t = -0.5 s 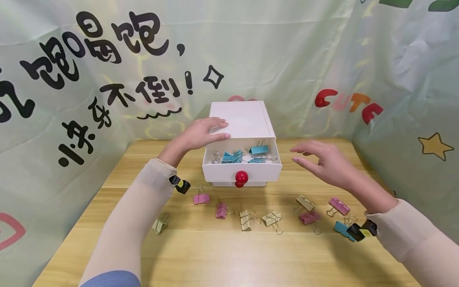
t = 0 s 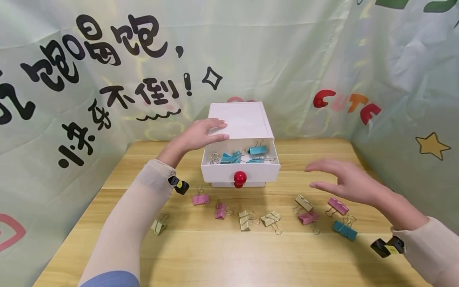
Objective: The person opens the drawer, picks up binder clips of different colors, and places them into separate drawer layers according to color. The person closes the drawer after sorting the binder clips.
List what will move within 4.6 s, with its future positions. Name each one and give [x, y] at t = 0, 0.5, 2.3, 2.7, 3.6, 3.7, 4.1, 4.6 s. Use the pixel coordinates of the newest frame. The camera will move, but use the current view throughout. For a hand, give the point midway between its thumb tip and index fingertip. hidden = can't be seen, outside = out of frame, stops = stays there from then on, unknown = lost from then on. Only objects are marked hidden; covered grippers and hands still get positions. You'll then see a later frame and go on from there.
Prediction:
blue binder clip: [345, 230] [345, 230] [338, 226] [337, 226] [334, 231] stops
right hand: [314, 181] [333, 207] [341, 223] [341, 228] [335, 226] [333, 227] stops

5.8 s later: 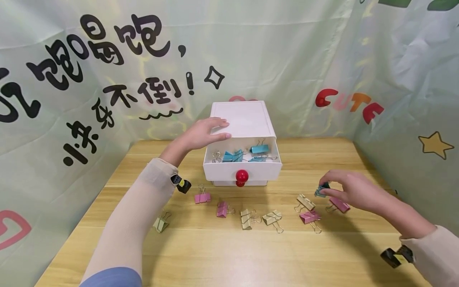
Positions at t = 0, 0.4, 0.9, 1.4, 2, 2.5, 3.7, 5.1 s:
blue binder clip: [322, 191] [312, 176] [302, 159] [283, 142] [256, 145] [245, 150] stops
right hand: [326, 193] [318, 177] [309, 157] [290, 138] [261, 140] [260, 144] [264, 166] [247, 176]

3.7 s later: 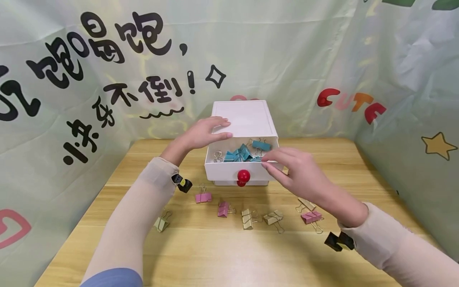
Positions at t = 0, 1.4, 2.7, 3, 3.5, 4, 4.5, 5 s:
white drawer with red knob: [244, 163] [245, 162] [244, 147] stops
right hand: [267, 166] [248, 176] [247, 151] [247, 150] [249, 158] [252, 165] [246, 164] [244, 166]

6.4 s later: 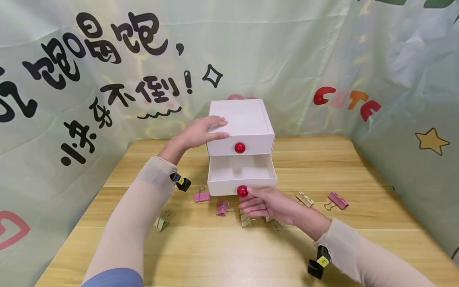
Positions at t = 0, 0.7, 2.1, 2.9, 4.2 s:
pink binder clip: hidden hidden [306, 214] [311, 212] [294, 182]
right hand: [248, 196] [269, 199] [314, 222] [316, 214] [301, 183]

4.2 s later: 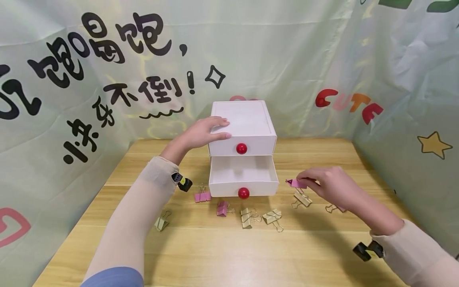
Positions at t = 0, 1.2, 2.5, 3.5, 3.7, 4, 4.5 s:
pink binder clip: [296, 183] [253, 171] [257, 179] stops
right hand: [303, 184] [258, 169] [303, 177] [341, 211] [339, 208] [337, 209] [337, 212]

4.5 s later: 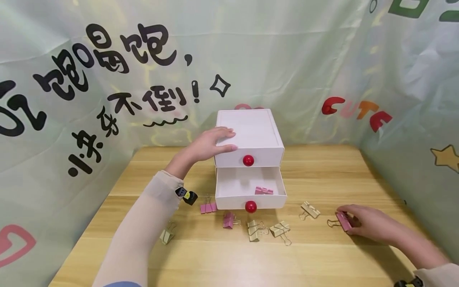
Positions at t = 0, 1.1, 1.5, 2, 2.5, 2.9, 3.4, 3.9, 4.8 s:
pink binder clip: [344, 222] [319, 184] [296, 176] [274, 176] [264, 180] [255, 185] stops
right hand: [346, 223] [322, 186] [299, 176] [277, 179] [266, 179] [268, 174] [288, 153] [284, 135] [268, 140]

